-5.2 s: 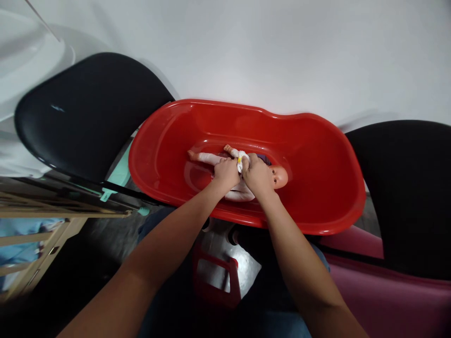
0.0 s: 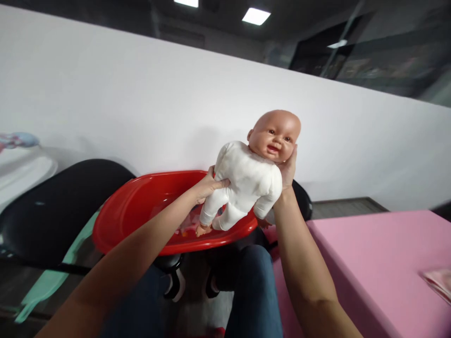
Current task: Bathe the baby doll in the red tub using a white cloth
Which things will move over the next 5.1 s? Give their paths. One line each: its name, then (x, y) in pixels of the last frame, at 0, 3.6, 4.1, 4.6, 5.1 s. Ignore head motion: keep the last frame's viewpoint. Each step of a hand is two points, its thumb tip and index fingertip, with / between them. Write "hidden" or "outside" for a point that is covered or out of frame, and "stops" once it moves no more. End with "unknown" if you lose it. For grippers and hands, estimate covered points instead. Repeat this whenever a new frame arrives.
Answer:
baby doll with white body: (247, 178) outside outside outside outside
left hand: (234, 180)/(223, 167) outside outside outside outside
right hand: (295, 140)/(262, 132) outside outside outside outside

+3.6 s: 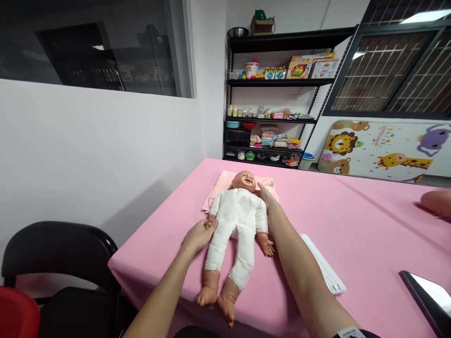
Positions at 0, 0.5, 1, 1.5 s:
left hand: (218, 219)/(214, 228) (217, 212)/(227, 213) (206, 210)/(216, 207) (218, 208)/(234, 211)

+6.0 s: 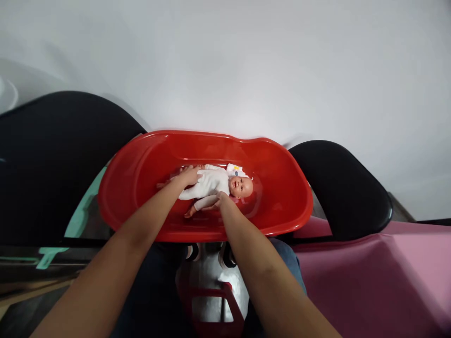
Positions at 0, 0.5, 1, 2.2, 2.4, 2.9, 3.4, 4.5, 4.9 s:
white cloth with yellow print: (236, 172) (236, 172) (239, 166) (233, 177) (232, 179) (238, 177) (254, 186) (249, 180) (250, 185)

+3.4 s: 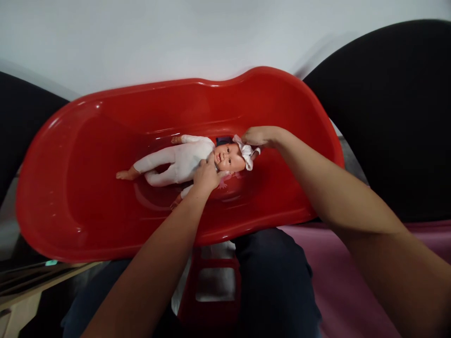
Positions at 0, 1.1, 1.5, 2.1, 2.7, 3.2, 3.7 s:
white cloth with yellow print: (247, 152) (239, 145) (241, 152) (241, 147) (240, 146) (217, 149) (244, 149)
right hand: (236, 142)/(239, 152) (243, 147)/(236, 141) (239, 153)/(236, 146) (239, 145)/(235, 142) (231, 136)/(234, 145) (213, 146)/(213, 152) (233, 137)/(237, 148)

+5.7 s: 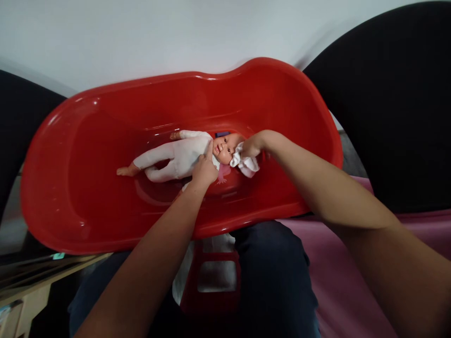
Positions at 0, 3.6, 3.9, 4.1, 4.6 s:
white cloth with yellow print: (245, 161) (225, 172) (215, 168) (203, 160) (207, 138)
left hand: (216, 164)/(208, 140) (227, 173)/(208, 144) (209, 162)/(203, 147) (195, 150)/(187, 139) (208, 139)/(205, 128)

